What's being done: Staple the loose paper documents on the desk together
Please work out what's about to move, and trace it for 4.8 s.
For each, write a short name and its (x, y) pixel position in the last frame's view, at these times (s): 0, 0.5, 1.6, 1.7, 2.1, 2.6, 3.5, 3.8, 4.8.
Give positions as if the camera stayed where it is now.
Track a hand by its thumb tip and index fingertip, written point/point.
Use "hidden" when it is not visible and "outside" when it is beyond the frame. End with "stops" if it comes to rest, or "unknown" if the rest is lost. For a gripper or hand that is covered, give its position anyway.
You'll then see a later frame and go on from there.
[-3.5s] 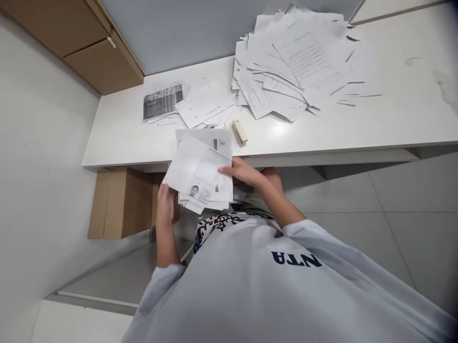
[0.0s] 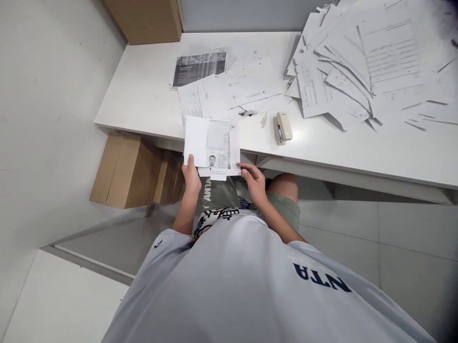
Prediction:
papers with ID photo: (210, 145) (218, 149) (222, 153) (221, 153) (222, 155) (229, 155) (289, 160) (287, 151) (355, 116)
left hand: (190, 153)/(192, 149) (201, 158)/(204, 157) (210, 166)/(200, 150) (209, 164)/(200, 150) (212, 161)/(201, 148) (214, 163)/(203, 145) (268, 144)/(275, 139) (279, 116)/(283, 107) (261, 107)/(258, 96)
right hand: (243, 170)/(239, 165) (233, 165)/(235, 156) (239, 163)/(238, 158) (239, 163)/(238, 160) (240, 164)/(239, 161) (252, 156)/(247, 153) (297, 170)/(292, 172) (293, 158)/(289, 160) (381, 121)/(380, 125)

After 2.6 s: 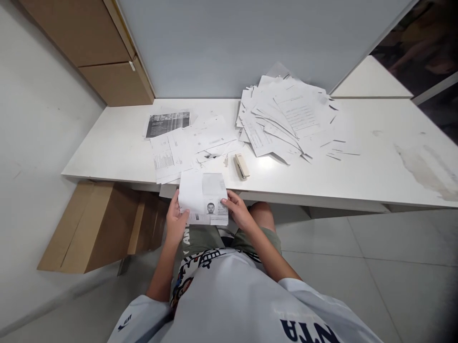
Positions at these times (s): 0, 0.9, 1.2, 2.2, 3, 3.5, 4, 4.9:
papers with ID photo: (203, 197) (258, 196) (253, 188) (294, 159) (289, 125) stops
printed form sheets: (172, 155) (172, 155) (172, 155) (172, 155) (174, 160) (180, 174) (156, 171) (253, 203)
left hand: (189, 207)/(178, 190) (236, 184)/(241, 179) (239, 161)/(241, 154) (223, 155)/(220, 147) (192, 176)/(187, 165) (185, 186)/(187, 180) (144, 183)/(151, 188) (246, 240)/(259, 238)
right hand: (222, 198)/(218, 195) (266, 205)/(263, 207) (260, 194)/(257, 196) (312, 162)/(313, 164) (263, 218)/(261, 206) (215, 189)/(206, 182) (216, 161)/(211, 161) (263, 214)/(261, 209)

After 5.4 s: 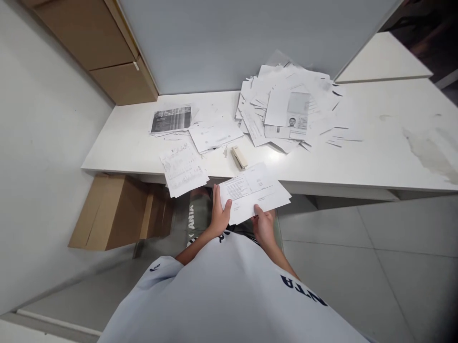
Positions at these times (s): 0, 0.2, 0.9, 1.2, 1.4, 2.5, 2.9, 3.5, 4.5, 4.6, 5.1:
cream stapler: (239, 158) (239, 158) (239, 158) (242, 160) (243, 161) (245, 165) (248, 165) (245, 163) (245, 165) (248, 167) (211, 203)
printed form sheets: (253, 192) (256, 185) (261, 176) (261, 172) (261, 171) (299, 119) (315, 98) (288, 107) stops
left hand: (230, 199)/(219, 183) (234, 192)/(229, 177) (242, 177)/(235, 162) (240, 163)/(240, 153) (244, 152)/(242, 144) (237, 158)/(238, 145) (250, 174)/(244, 155) (247, 175)/(239, 148) (242, 170)/(247, 155) (242, 170)/(250, 157) (214, 210)/(211, 193)
right hand: (254, 203)/(254, 201) (259, 196)/(257, 196) (258, 188)/(257, 186) stops

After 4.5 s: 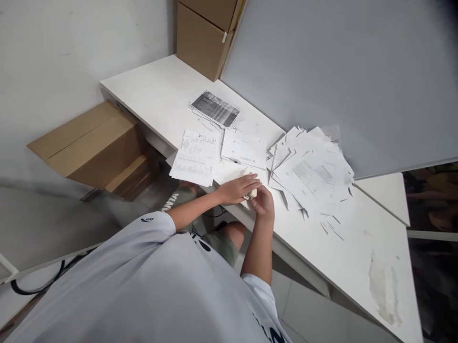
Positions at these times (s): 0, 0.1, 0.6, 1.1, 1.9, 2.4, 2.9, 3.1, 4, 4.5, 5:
cream stapler: (251, 192) (252, 196) (207, 204) (164, 200) (171, 183) (187, 150) (177, 153) (191, 182) (207, 217) (207, 216) (207, 221)
handwritten sheets: (196, 158) (196, 158) (196, 158) (197, 158) (198, 157) (225, 176) (252, 195) (263, 191) (260, 187) (257, 188) (251, 190)
faint gray printed sheets: hidden hidden hidden hidden hidden (204, 136) (215, 133) stops
left hand: (248, 196)/(263, 186) (248, 195)/(263, 190) (214, 216)/(217, 197) (158, 187)/(168, 190) (169, 173)/(174, 170) (188, 141)/(187, 139) (184, 146)/(188, 145) (193, 178)/(193, 169) (212, 226)/(213, 213) (212, 223)/(213, 212) (212, 232)/(215, 218)
right hand: (254, 184)/(252, 184) (256, 185)/(252, 184) (251, 183)/(247, 175) (201, 183)/(205, 169) (199, 184)/(198, 186) unknown

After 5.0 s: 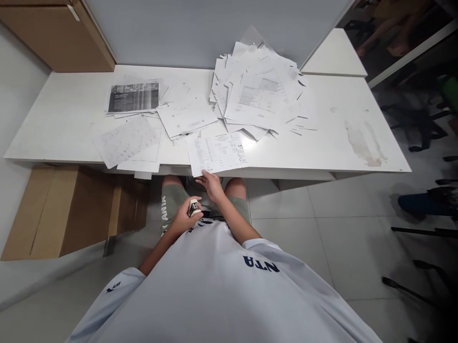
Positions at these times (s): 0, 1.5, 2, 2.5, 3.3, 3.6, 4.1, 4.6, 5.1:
cream stapler: (194, 208) hidden (193, 180) (194, 177) (196, 181) (192, 179) (176, 203) (174, 205) (171, 205)
handwritten sheets: (216, 153) (213, 148) (204, 150) (209, 152) (209, 152) (219, 141) (275, 70) (256, 126) (256, 126)
right hand: (201, 169)/(202, 173) (220, 160)/(217, 167) (211, 164)/(210, 172) (215, 165)/(214, 170) (220, 162)/(220, 169) (230, 150)/(232, 160) (271, 87)/(269, 89) (232, 118)/(234, 109) (181, 139)/(180, 139)

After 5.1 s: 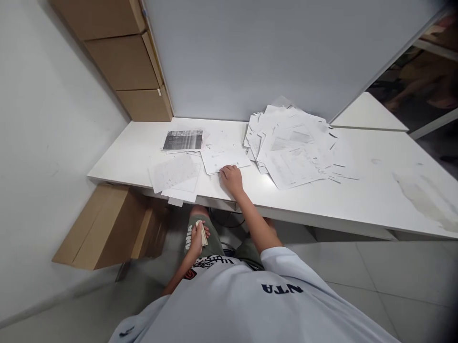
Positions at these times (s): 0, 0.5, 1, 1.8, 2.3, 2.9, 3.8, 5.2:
cream stapler: (202, 233) (202, 235) (202, 236) (174, 217) (158, 210) (154, 209) (214, 200) (241, 241)
faint gray printed sheets: (176, 175) (176, 175) (176, 175) (176, 187) (176, 192) (169, 190) (268, 203) (296, 208)
white letterhead paper stack: (225, 156) (226, 157) (227, 153) (233, 174) stops
left hand: (201, 222)/(205, 223) (201, 222)/(205, 223) (200, 222)/(205, 223) (164, 207)/(169, 210) (158, 197)/(156, 198) (158, 202)/(153, 197) (223, 200)/(219, 191) (256, 235)/(250, 229)
right hand: (221, 172)/(219, 172) (222, 170)/(220, 169) (226, 169)/(222, 169) (193, 199)/(190, 189) (196, 199)/(190, 199) (198, 193)/(189, 196) (285, 205)/(287, 199) (323, 214)/(322, 207)

